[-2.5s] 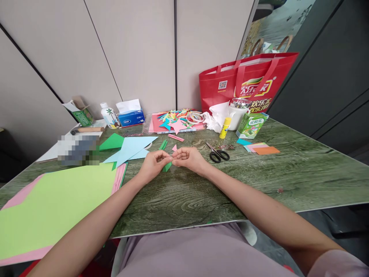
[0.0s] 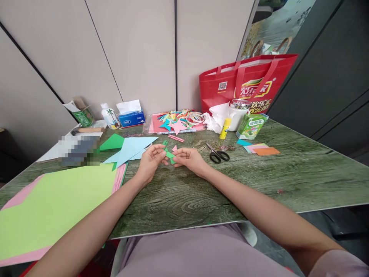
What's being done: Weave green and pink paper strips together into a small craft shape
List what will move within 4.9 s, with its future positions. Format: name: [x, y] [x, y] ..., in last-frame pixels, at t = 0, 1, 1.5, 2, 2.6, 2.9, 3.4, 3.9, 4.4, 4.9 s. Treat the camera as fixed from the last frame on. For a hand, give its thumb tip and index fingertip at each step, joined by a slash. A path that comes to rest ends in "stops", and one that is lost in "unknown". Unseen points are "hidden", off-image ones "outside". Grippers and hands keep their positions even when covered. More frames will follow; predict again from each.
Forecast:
folded green paper piece: [170, 155] [171, 155] [173, 157] [176, 156] [172, 161] [168, 162] [172, 158] [172, 162] stops
left hand: [168, 153]/[166, 148] [171, 155]/[171, 155] [174, 158]/[173, 159] [173, 160]/[176, 159] [174, 161]/[172, 161] [172, 157]/[168, 161] [173, 157]/[170, 161] [175, 161]/[172, 164] [176, 159]/[172, 163] [176, 160]/[174, 161]

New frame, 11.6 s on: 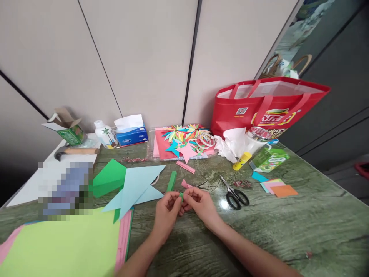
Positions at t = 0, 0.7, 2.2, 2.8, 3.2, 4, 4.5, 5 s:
folded green paper piece: [182, 196] [178, 193] [177, 187] [176, 185] [175, 192] [179, 191] [182, 193] [184, 193]
folded pink paper piece: [186, 185] [186, 185] [186, 189] [188, 187] [186, 194] [187, 190] [183, 195] [185, 197]
left hand: [183, 197]/[182, 198] [178, 195]/[170, 185] [176, 188]/[174, 189] [175, 188]/[173, 182] [175, 194]/[175, 192] [178, 193]/[176, 190] [180, 193]/[179, 190] [189, 203]/[178, 187]
right hand: [183, 194]/[184, 199] [182, 189]/[182, 191] [193, 183]/[191, 180] [193, 184]/[193, 188] [188, 190]/[190, 188] [191, 188]/[192, 187] [187, 194]/[186, 196] [191, 195]/[190, 194]

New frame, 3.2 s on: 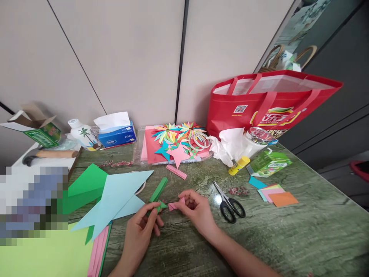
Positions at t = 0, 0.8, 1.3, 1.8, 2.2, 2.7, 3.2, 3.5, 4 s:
folded green paper piece: [161, 206] [165, 206] [169, 209] [171, 209] [174, 204] [172, 214] [169, 213] [173, 212] [173, 219]
folded pink paper piece: [176, 205] [177, 201] [172, 208] [174, 211] [171, 206] [170, 202] [170, 203] [171, 210] [169, 216]
left hand: [160, 209]/[162, 205] [163, 209]/[163, 204] [165, 210]/[165, 204] [175, 223]/[165, 200] [175, 219]/[172, 210] [173, 218]/[171, 215] [176, 220]/[168, 198] [172, 216]/[169, 199] [172, 219]/[172, 209]
right hand: [177, 204]/[179, 200] [179, 202]/[181, 200] [174, 211]/[173, 211] [178, 212]/[178, 209] [181, 208]/[180, 205] [179, 219]/[174, 213] [179, 216]/[174, 212] stops

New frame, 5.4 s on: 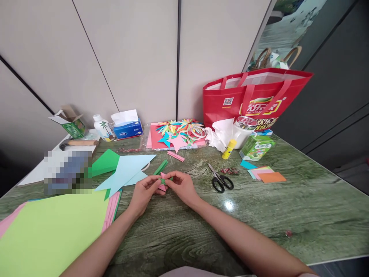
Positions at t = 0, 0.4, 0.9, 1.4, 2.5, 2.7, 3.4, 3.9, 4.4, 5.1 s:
folded pink paper piece: [163, 185] [165, 185] [166, 188] [164, 187] [169, 180] [171, 180] [169, 183] [167, 183] stops
left hand: [163, 181]/[165, 178] [165, 181]/[167, 178] [166, 183]/[168, 179] [165, 182]/[166, 177] [171, 188]/[170, 179] [170, 187]/[167, 177] [167, 183]/[167, 182] stops
right hand: [164, 181]/[165, 179] [167, 182]/[169, 180] [167, 183]/[167, 180] [172, 187]/[163, 187] [168, 185]/[171, 173] [169, 183]/[169, 175] [168, 184]/[171, 175] [170, 181]/[170, 172] [167, 184]/[167, 176] [168, 182]/[169, 178]

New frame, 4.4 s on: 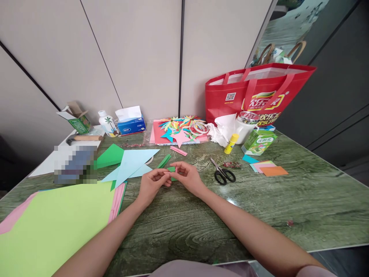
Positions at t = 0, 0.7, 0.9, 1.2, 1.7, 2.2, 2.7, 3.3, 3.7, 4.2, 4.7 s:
folded green paper piece: [171, 171] [171, 170] [172, 171] [170, 171] [170, 171] [168, 171] [166, 172] [167, 172] [168, 172] [166, 173] [164, 172]
folded pink paper piece: [170, 175] [170, 176] [170, 176] [171, 174] [171, 167] [171, 173] [172, 172] [173, 173] [174, 172] [172, 173] [169, 172]
left hand: [170, 174]/[170, 173] [170, 174]/[170, 175] [171, 174]/[171, 176] [170, 174]/[169, 177] [169, 173]/[168, 174] [170, 175]/[169, 175] [169, 173]/[168, 174] [169, 173]/[166, 170] [168, 174]/[167, 172] [169, 174]/[167, 175] [166, 172]/[162, 174]

